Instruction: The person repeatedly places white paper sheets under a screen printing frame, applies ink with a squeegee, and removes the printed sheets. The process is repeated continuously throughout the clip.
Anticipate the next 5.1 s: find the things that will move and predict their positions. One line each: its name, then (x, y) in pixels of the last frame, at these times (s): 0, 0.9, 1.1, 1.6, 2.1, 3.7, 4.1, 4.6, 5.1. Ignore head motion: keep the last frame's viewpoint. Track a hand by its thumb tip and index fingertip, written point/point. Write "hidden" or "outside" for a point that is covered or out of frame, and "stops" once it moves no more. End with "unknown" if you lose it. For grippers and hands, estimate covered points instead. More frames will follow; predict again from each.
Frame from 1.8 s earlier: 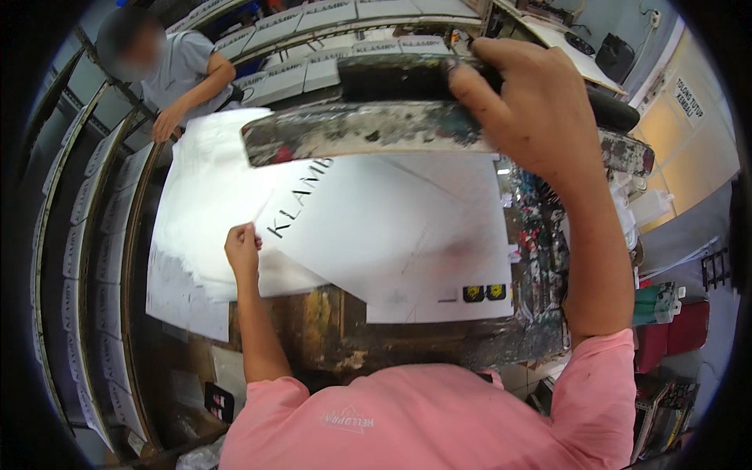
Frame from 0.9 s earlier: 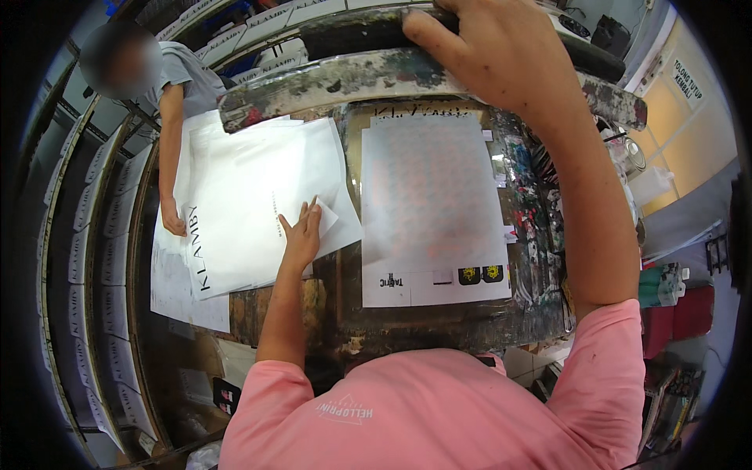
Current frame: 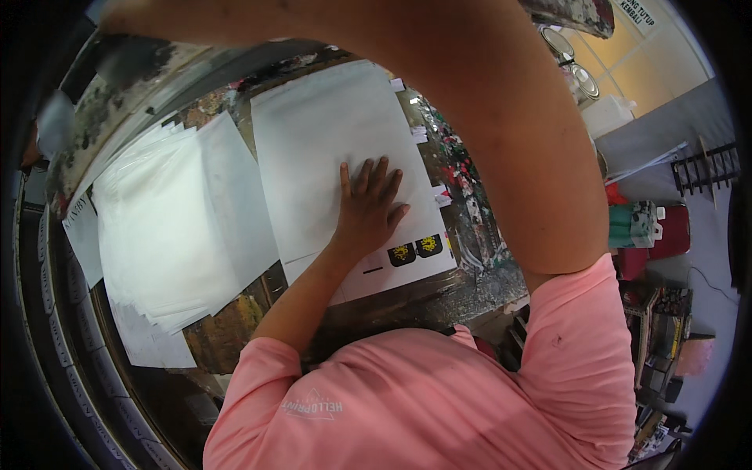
wooden screen printing frame: (200, 70) (298, 168) (336, 170) (345, 169) (339, 167) (201, 103) (200, 94) (203, 90) (187, 93)
black squeegee: hidden (336, 170) (382, 258) (334, 120) (332, 103) (246, 1) outside (231, 17) (306, 137)
white paper sheet: (333, 162) hidden hidden hidden hidden (235, 226) (152, 292) (132, 301) (132, 301)
white paper sheet: (241, 194) (241, 194) (241, 194) (241, 194) (241, 194) (241, 194) (241, 194) (318, 171) (341, 178)
left hand: (403, 207)/(395, 173) (226, 282)/(185, 235) (304, 304)/(254, 273) (315, 317)/(260, 282) (308, 316)/(252, 284) (179, 230)/(183, 231) (133, 304)/(125, 309) (374, 222)/(373, 191) (415, 238)/(407, 199)
right hand: outside (306, 205)/(320, 142) (366, 277)/(363, 250) (319, 142)/(317, 121) (307, 122)/(316, 105) (177, 16)/outside (195, 20)/outside outside (120, 17)/outside

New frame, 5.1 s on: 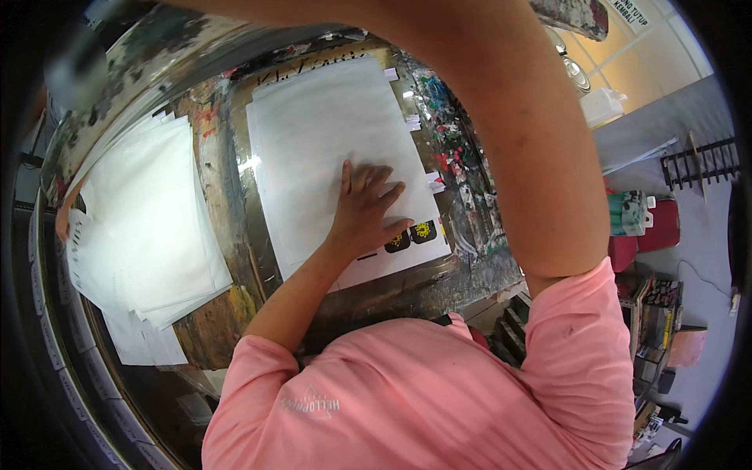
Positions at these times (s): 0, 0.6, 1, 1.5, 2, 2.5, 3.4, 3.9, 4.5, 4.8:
wooden screen printing frame: (200, 53) (312, 160) (343, 154) (342, 152) (344, 151) (260, 85) (189, 62) (219, 81) (187, 66) (147, 80)
black squeegee: (312, 109) (359, 199) (367, 228) (314, 57) (370, 210) (275, 4) outside outside (141, 47) (242, 117)
white paper sheet: (335, 164) hidden hidden hidden hidden (264, 206) (246, 187) (146, 239) stops
white paper sheet: hidden hidden hidden hidden hidden hidden hidden hidden (288, 166) (332, 167)
left hand: (408, 225)/(400, 186) (255, 287)/(204, 239) (305, 302)/(256, 274) (308, 314)/(245, 273) (299, 294)/(239, 266) (172, 185)/(143, 154) (140, 227)/(146, 228) (175, 254)/(164, 233) (368, 205)/(358, 160) (418, 206)/(401, 152)

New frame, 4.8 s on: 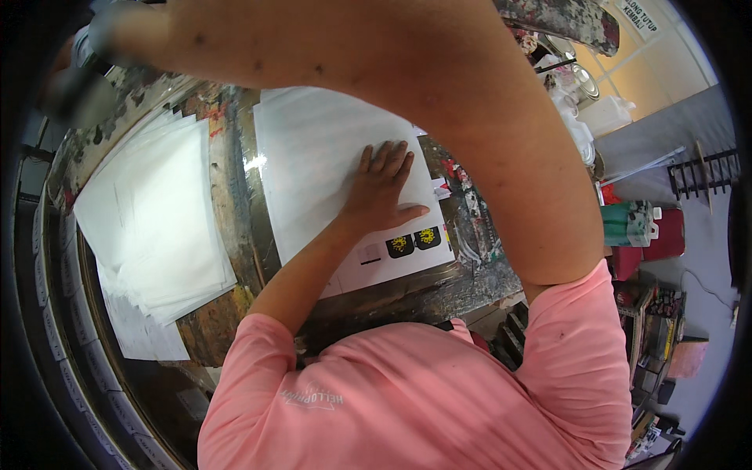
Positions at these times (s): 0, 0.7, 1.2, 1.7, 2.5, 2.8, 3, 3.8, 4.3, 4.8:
wooden screen printing frame: (147, 94) (317, 150) (352, 157) (345, 155) (263, 128) (212, 3) outside (202, 70) (222, 85) (207, 78)
black squeegee: (245, 126) (372, 216) (360, 182) (324, 64) (305, 51) outside hidden outside outside (155, 45)
white paper sheet: (338, 170) hidden hidden hidden (342, 169) (342, 169) (340, 153) (180, 219) (156, 248) (156, 248)
left hand: (423, 211)/(408, 156) (273, 286)/(230, 246) (309, 309)/(259, 275) (308, 314)/(246, 274) (159, 247)/(129, 202) (256, 104)/(253, 99) (267, 102)/(265, 96) (107, 255)/(102, 263) (213, 241)/(204, 218) (383, 205)/(381, 169)
right hand: (130, 20)/outside (346, 243)/(359, 209) (347, 206)/(333, 176) (296, 78)/(309, 65) (235, 88)/(287, 39) outside unknown

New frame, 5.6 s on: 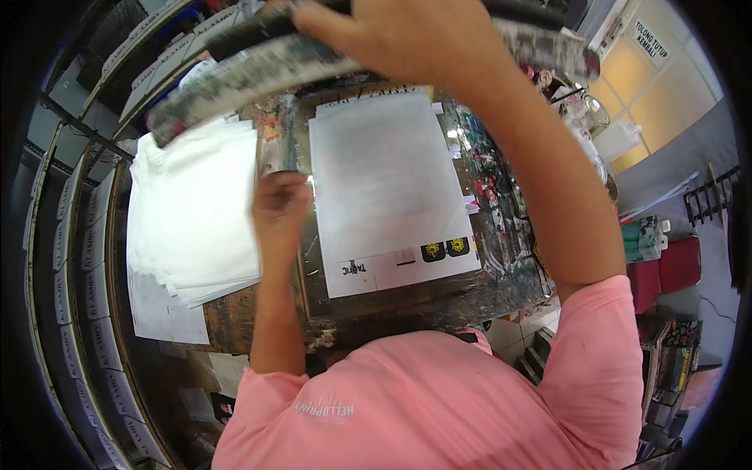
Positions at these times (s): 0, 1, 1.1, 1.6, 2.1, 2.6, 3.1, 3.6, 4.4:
wooden screen printing frame: (341, 61) (390, 173) (389, 172) (392, 170) (344, 94) (319, 17) (313, 83) (313, 90) (295, 65)
black squeegee: (376, 12) (376, 106) (372, 88) (410, 195) (377, 36) outside (369, 18) (375, 31) hidden
white paper sheet: (385, 174) (385, 174) (385, 174) (385, 174) (385, 174) (388, 173) (294, 206) (195, 227) (195, 227)
left hand: (312, 182)/(290, 154) (338, 311)/(293, 277) (340, 312)/(287, 267) (336, 298)/(285, 260) (231, 166)/(195, 146) (317, 115)/(316, 111) (196, 221)/(199, 225) (244, 247)/(239, 223) (448, 224)/(447, 187)
right hand: (315, 7)/(360, 1) (353, 119)/(360, 108) (349, 100)/(362, 94) (380, 215)/(388, 193) (331, 46)/(378, 33) outside (348, 31)/(382, 6) (348, 27)/(383, 11) (332, 26)/(391, 29)

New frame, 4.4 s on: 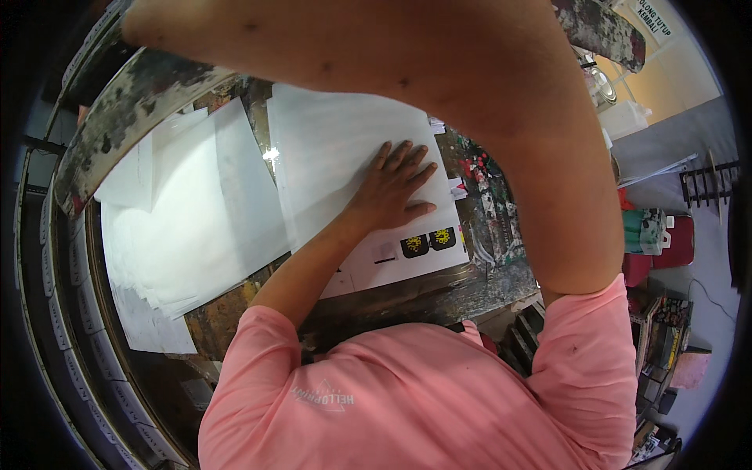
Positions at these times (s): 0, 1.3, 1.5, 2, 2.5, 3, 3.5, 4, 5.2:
wooden screen printing frame: (170, 82) (366, 153) (364, 154) (359, 152) (308, 138) (212, 10) (191, 75) (227, 97) (200, 72)
black squeegee: hidden (374, 174) (347, 86) (364, 113) (371, 143) outside outside outside hidden
white paper sheet: (353, 164) hidden hidden hidden (329, 264) (358, 157) (295, 174) (165, 245) (147, 299)
left hand: (431, 209)/(430, 166) (317, 302)/(275, 272) (318, 308)/(276, 279) (313, 301)/(256, 265) (202, 248)/(160, 223) (281, 99)/(277, 90) (198, 168)/(201, 173) (151, 258)/(139, 251) (349, 188)/(318, 152)
right hand: (215, 3)/outside (360, 197)/(350, 164) (322, 105)/(330, 87) (326, 133)/(341, 112) (321, 161)/(353, 117) outside outside (227, 5)/outside (186, 6)/outside

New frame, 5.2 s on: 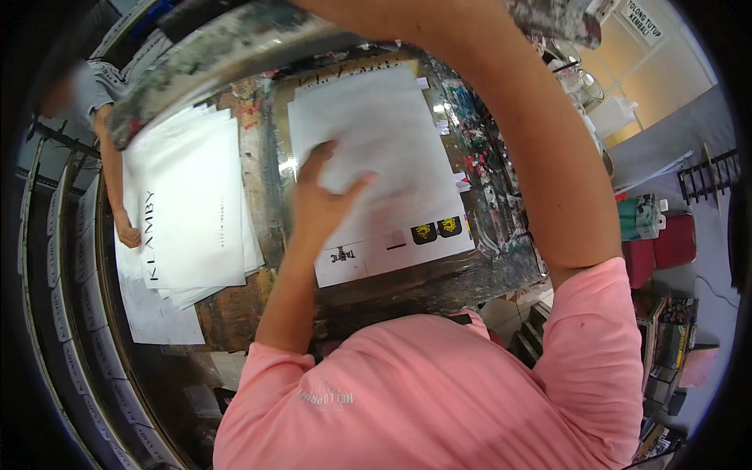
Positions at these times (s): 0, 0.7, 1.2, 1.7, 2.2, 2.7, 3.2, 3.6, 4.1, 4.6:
wooden screen printing frame: (276, 41) (378, 154) (376, 150) (372, 145) (290, 22) outside (278, 63) (283, 41) (260, 5) (300, 25)
black squeegee: hidden (388, 181) (355, 64) (409, 219) outside outside outside outside outside hidden
white paper sheet: (370, 153) (370, 153) (370, 153) (370, 153) (370, 153) (339, 138) (181, 232) (126, 246) stops
white paper sheet: hidden hidden hidden hidden hidden hidden hidden (237, 190) (256, 173) (363, 149)
left hand: (365, 172)/(338, 141) (331, 292)/(286, 262) (332, 296)/(282, 259) (315, 269)/(263, 238) (282, 101)/(279, 98) (248, 107)/(249, 110) (136, 275)/(134, 279) (274, 218)/(263, 187) (312, 192)/(310, 168) (445, 186)/(433, 142)
right hand: outside (376, 205)/(364, 172) (329, 78)/(343, 70) (377, 234)/(391, 203) outside outside outside outside outside outside

